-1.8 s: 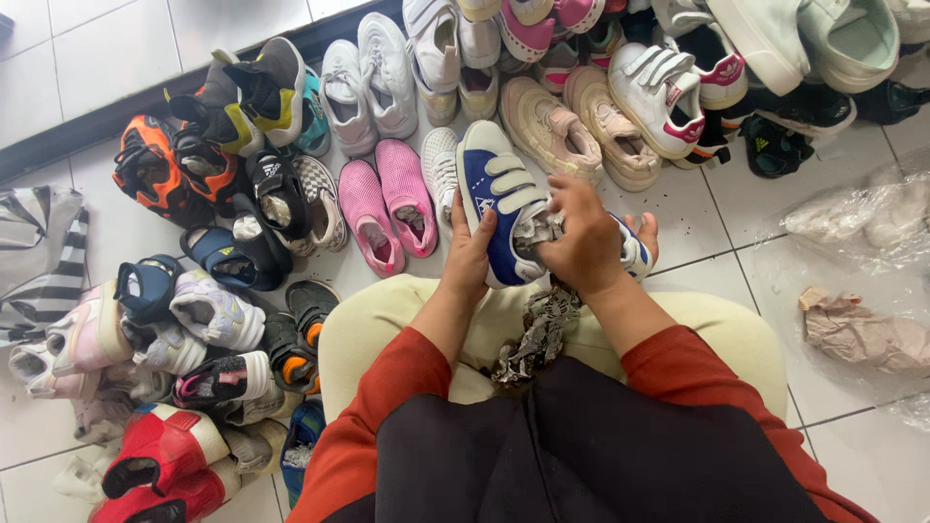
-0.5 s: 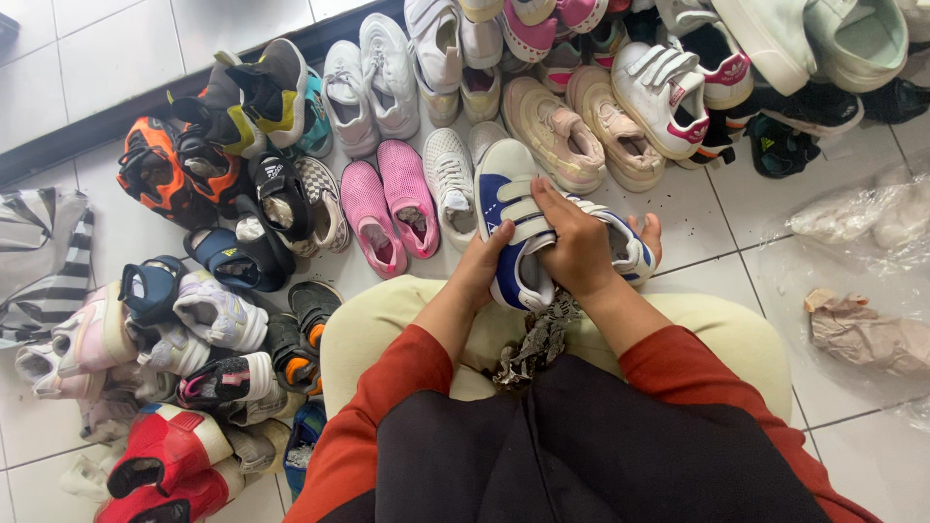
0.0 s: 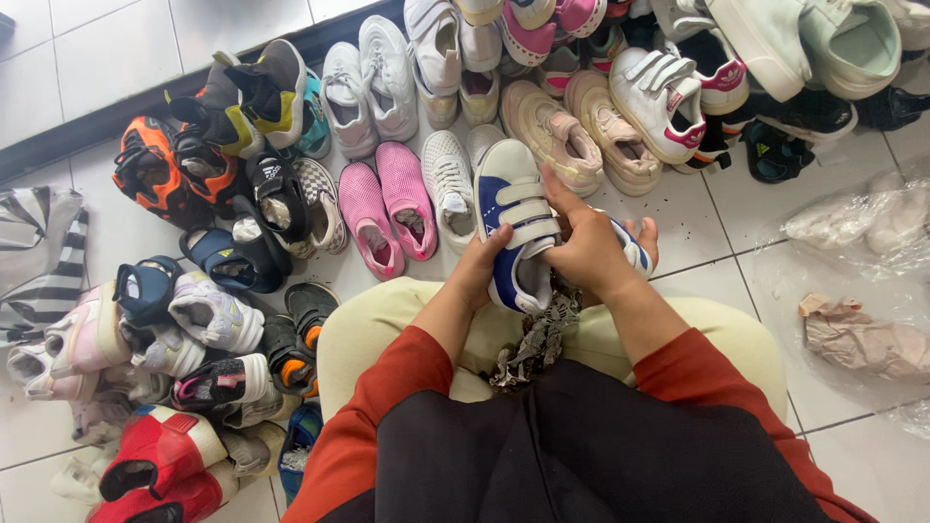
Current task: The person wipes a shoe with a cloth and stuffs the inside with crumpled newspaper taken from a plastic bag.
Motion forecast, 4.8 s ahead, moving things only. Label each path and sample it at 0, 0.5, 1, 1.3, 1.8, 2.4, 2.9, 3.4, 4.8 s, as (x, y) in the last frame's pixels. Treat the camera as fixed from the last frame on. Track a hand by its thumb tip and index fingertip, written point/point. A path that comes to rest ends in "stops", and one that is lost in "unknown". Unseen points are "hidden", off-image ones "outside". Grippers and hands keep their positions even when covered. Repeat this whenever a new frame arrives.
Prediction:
blue and white velcro sneaker: (516, 224) (513, 220) (514, 221) (512, 221) (508, 218) (505, 218) (470, 201) (447, 193) (542, 235)
black and white patterned cloth: (536, 341) (536, 341) (536, 341) (536, 341) (536, 341) (536, 341) (527, 352) (509, 267) hidden
left hand: (516, 222)/(518, 208) (502, 211)/(515, 202) (485, 206)/(523, 202) (466, 196)/(536, 206) (485, 215)/(516, 200) (495, 206)/(507, 198) (444, 194)/(471, 175) (411, 193)/(449, 168) (515, 215)/(540, 212)
right hand: (533, 242)/(543, 170) (535, 240)/(537, 178) (530, 251)/(538, 184) (533, 258)/(536, 194) (507, 268)/(543, 184) (517, 244)/(541, 188) (525, 342)/(531, 298) (528, 278)/(527, 262) (523, 196)/(552, 191)

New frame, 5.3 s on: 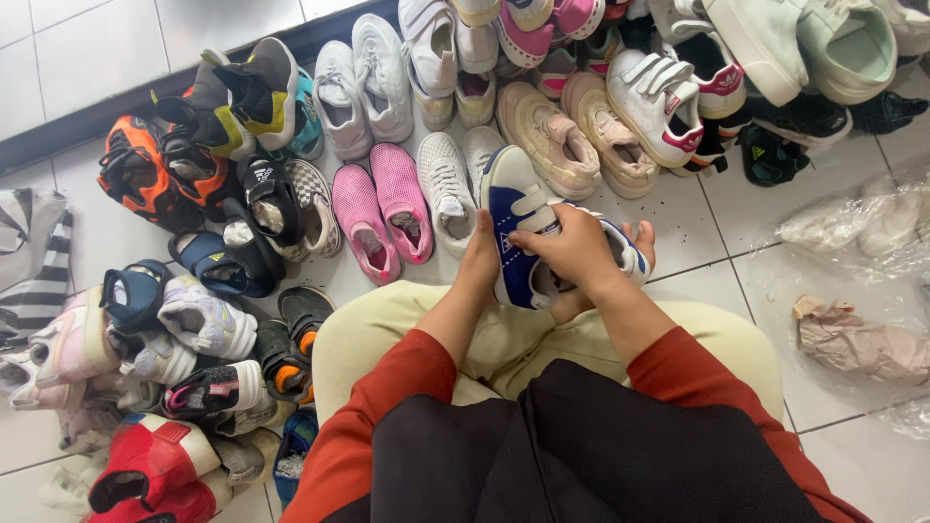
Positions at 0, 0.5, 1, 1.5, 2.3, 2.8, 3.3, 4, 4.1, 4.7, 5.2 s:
blue and white velcro sneaker: (520, 227) (496, 215) (502, 222) (509, 227) (512, 224) (516, 226) (487, 216) (433, 208) (412, 204) (365, 208) (364, 207)
blue and white velcro sneaker: (622, 250) (622, 250) (622, 250) (622, 250) (622, 250) (622, 250) (622, 250) (596, 263) (594, 259) (584, 256) (542, 209)
left hand: (487, 198)/(519, 213) (456, 181)/(502, 201) (462, 181)/(498, 209) (465, 192)/(515, 210) (476, 193)/(510, 218) (478, 202)/(506, 218) (451, 189)/(483, 217) (448, 226)/(385, 194) (420, 211)/(362, 197) (382, 207)/(331, 206) (466, 204)/(485, 200)
right hand: (509, 239)/(536, 226) (493, 236)/(526, 244) (528, 245)/(535, 181) (525, 262)/(517, 189) (502, 252)/(539, 188) (491, 247)/(528, 199) (489, 270)/(515, 253) (578, 244)/(604, 194) (586, 257)/(608, 209) (628, 241)/(620, 214) (588, 232)/(586, 196)

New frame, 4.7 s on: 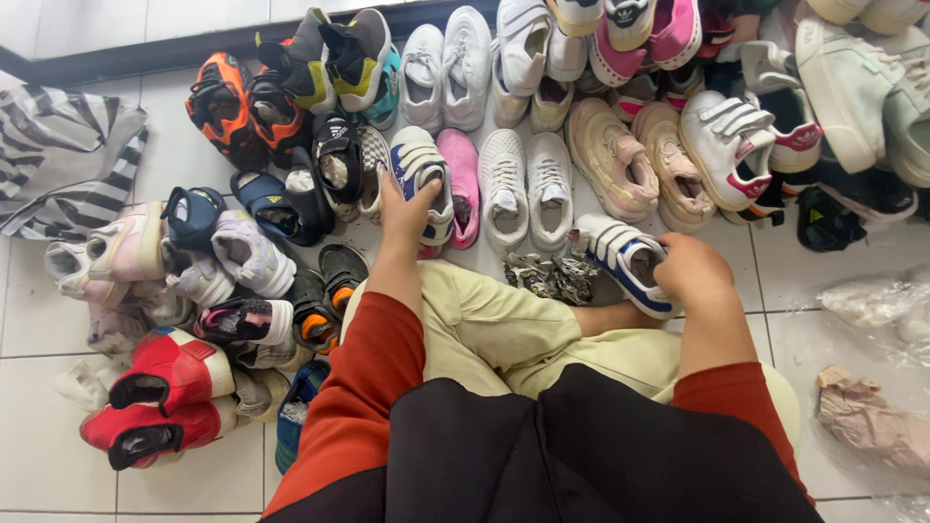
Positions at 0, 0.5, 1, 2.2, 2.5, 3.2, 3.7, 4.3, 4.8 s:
blue and white velcro sneaker: (628, 263) (601, 204) (570, 219) (582, 230) (585, 239) (579, 229) (570, 220) (566, 215) (567, 213)
left hand: (438, 181)/(388, 171) (522, 193)/(537, 196) (551, 189)/(583, 214) (560, 200)/(565, 229) (568, 203)/(577, 219) (552, 199)/(569, 221) (543, 187)/(570, 216) (536, 184)/(562, 216) (532, 182)/(557, 216)
right hand: (665, 266)/(662, 240) (633, 245)/(637, 211) (580, 251)/(615, 185) (558, 222)/(602, 198) (588, 202)/(595, 234) (571, 217)/(596, 251) (555, 235)/(577, 248) (558, 228)/(580, 249) (550, 238)/(580, 256)

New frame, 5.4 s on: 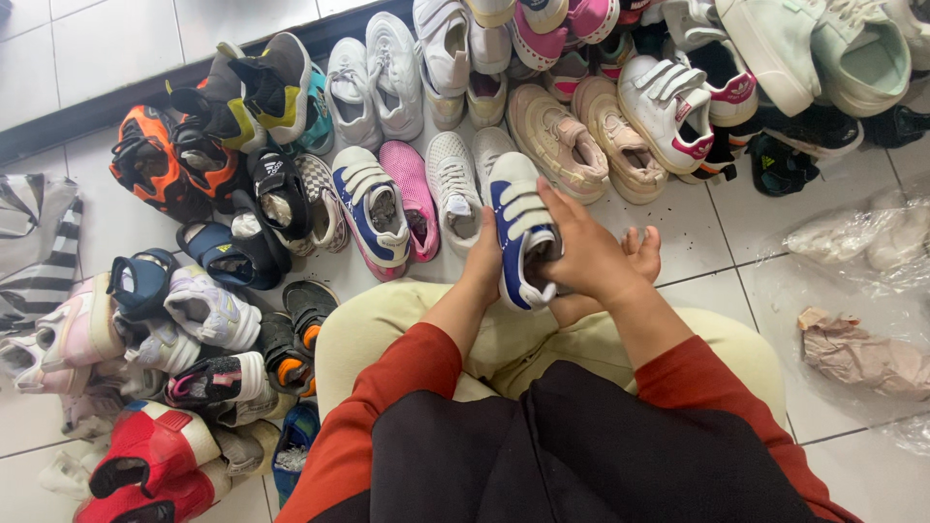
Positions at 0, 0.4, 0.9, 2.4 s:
blue and white velcro sneaker: (371, 203) (371, 203) (371, 203) (343, 194)
blue and white velcro sneaker: (523, 230) (525, 230) (526, 239) (418, 183)
left hand: (490, 197)/(512, 224) (494, 196)/(516, 224) (508, 195)/(516, 232) (388, 248)/(318, 203)
right hand: (530, 267)/(542, 180) (543, 234)/(538, 187) (550, 238)/(541, 192) (434, 217)/(449, 161)

